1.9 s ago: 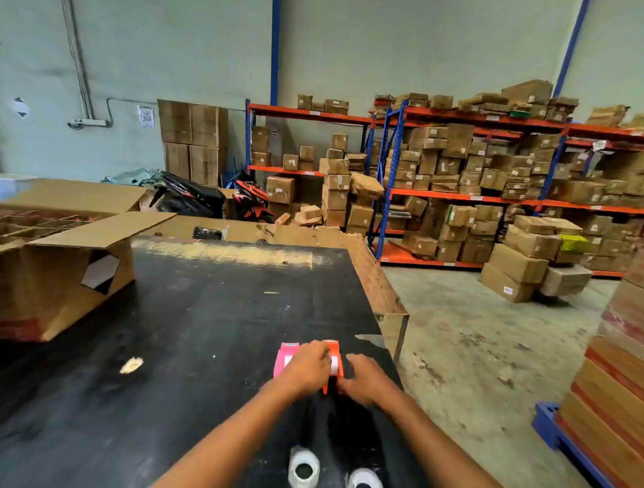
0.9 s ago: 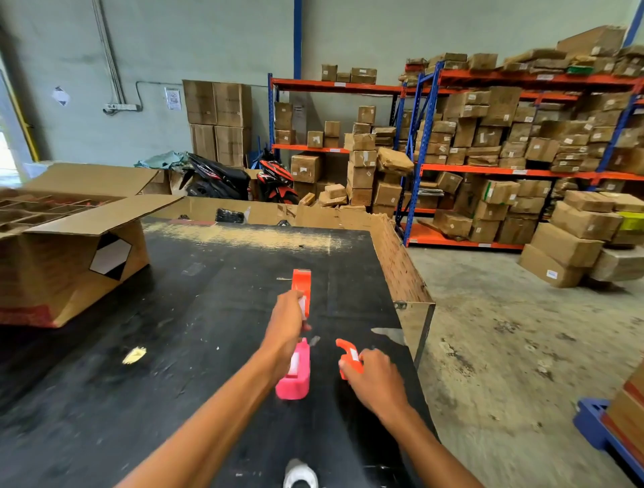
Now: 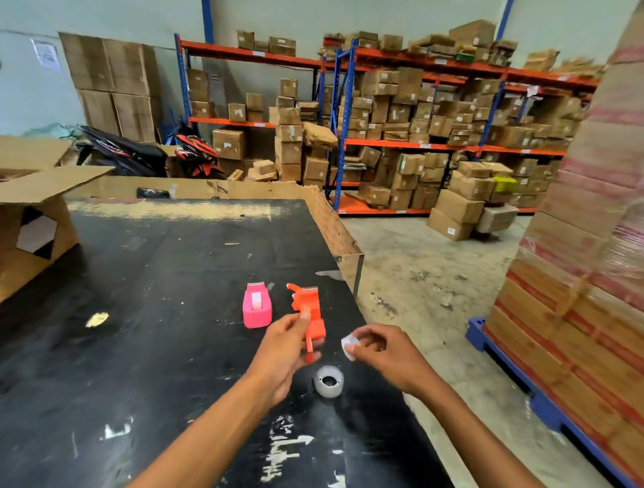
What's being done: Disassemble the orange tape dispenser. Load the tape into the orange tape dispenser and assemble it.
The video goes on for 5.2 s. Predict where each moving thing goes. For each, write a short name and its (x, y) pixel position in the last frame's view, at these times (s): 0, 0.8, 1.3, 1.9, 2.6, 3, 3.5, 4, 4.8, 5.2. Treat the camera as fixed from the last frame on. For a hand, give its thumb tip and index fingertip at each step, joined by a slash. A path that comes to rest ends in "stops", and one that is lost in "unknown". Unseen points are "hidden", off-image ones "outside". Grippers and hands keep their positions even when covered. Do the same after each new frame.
orange tape dispenser body: (310, 318) (258, 353) (260, 309) (259, 291) (282, 289) (285, 281) (289, 272) (281, 271) (293, 282) (297, 284)
orange dispenser side cover: (295, 293) (295, 293) (299, 300) (285, 283) (300, 286) (299, 280) (301, 272) (293, 270) (307, 282) (310, 284)
white empty tape core: (350, 347) (358, 370) (362, 384) stops
clear tape roll: (311, 369) (276, 357) (271, 316) (267, 294) (290, 292) (290, 286) (290, 281) (283, 277) (296, 291) (298, 295)
left hand: (310, 309)/(322, 318) (257, 349)/(268, 348) (260, 308)/(268, 309) (259, 285)/(265, 289) (281, 282)/(287, 280) (281, 274)/(296, 280) (284, 269)/(291, 260) (275, 263)/(291, 260) (288, 275)/(296, 262) (303, 282)/(297, 264)
right hand: (347, 347)/(349, 342) (278, 368)/(275, 350) (304, 286)/(299, 293) (286, 284)/(280, 275) (298, 293)/(294, 273) (297, 286)/(291, 272) (297, 284)/(292, 267) (290, 274)/(283, 262) (299, 243)/(300, 244) (298, 248)/(300, 254)

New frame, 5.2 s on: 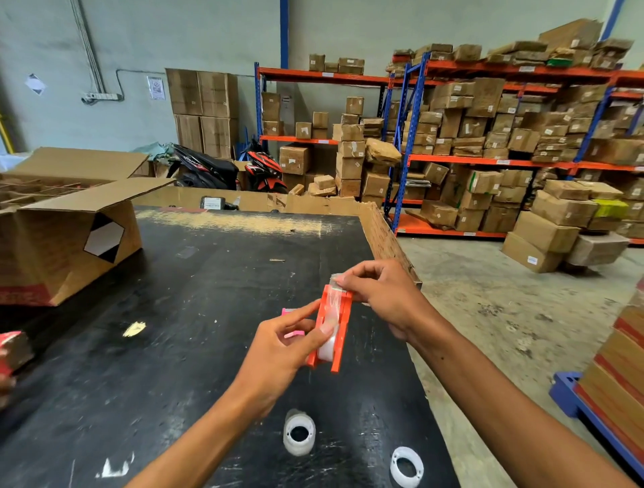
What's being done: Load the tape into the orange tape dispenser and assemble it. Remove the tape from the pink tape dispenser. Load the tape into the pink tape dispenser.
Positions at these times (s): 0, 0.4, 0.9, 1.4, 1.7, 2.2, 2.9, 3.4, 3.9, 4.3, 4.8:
orange tape dispenser body: (329, 324) (337, 327) (344, 332) (332, 334) stops
orange dispenser side cover: (342, 330) (349, 330) (355, 338) (344, 340) stops
white empty tape core: hidden hidden (290, 329) (289, 329) (289, 330) (306, 318) (329, 352) (336, 391) (344, 371) (345, 443) (347, 435)
clear tape roll: (327, 341) (338, 337) (346, 338) (341, 334) stops
clear tape roll: (299, 434) (299, 434) (299, 434) (299, 434) (299, 434) (299, 434) (299, 434) (299, 434) (299, 434) (299, 434) (276, 365)
small clear plastic spindle: hidden hidden hidden hidden hidden hidden (316, 350) (319, 388) (309, 376) (284, 379) (265, 371)
left hand: (334, 325)/(331, 299) (341, 318)/(332, 318) (346, 318)/(344, 334) (309, 321)/(309, 301) (299, 358)/(292, 330) (291, 358)/(285, 324) (319, 344)/(326, 363) (326, 380)/(332, 410) (315, 363)/(321, 376) (282, 370)/(294, 364) (257, 368)/(263, 359)
right hand: (335, 279)/(337, 286) (354, 279)/(351, 293) (352, 325)/(348, 343) (345, 306)/(339, 305) (294, 333)/(294, 331) (295, 323)/(306, 313) (315, 366)/(317, 332) (320, 405)/(322, 384) (328, 386)/(342, 379) (313, 429)/(327, 420) (273, 384)/(283, 324)

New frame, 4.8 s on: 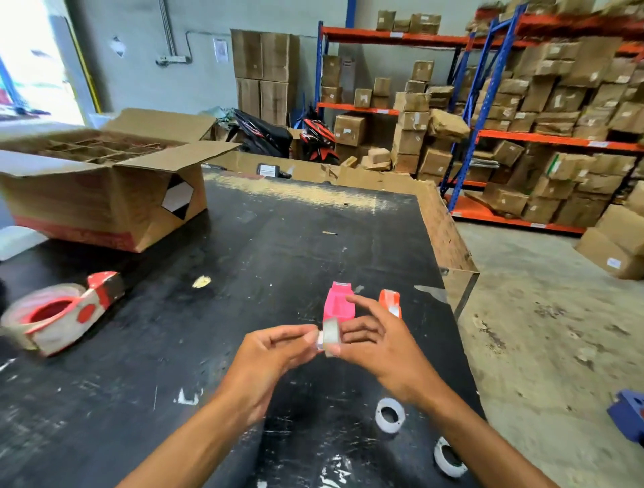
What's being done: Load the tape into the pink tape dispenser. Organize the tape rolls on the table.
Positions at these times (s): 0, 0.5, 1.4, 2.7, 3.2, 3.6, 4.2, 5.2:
white empty tape core: (450, 458) (450, 458) (450, 458) (450, 458) (450, 458) (450, 458) (450, 458) (321, 349)
white empty tape core: (389, 415) (389, 415) (389, 415) (389, 415) (389, 415) (389, 415) (389, 415) (267, 333)
clear tape roll: (331, 336) (359, 323) (338, 292) (341, 302) stops
small clear plastic spindle: (320, 340) (346, 324) hidden hidden hidden hidden hidden hidden
left hand: (314, 336)/(319, 328) (343, 324)/(370, 326) (326, 298)/(337, 293) (332, 301)/(342, 298) (331, 302)/(337, 295) (328, 307)/(340, 291) (334, 302)/(337, 277) (268, 337)/(274, 313)
right hand: (328, 353)/(341, 299) (350, 339)/(376, 274) (339, 298)/(336, 278) (341, 309)/(337, 294) (344, 277)/(348, 276) (347, 286)/(348, 291) (365, 279)/(364, 279) (304, 354)/(314, 343)

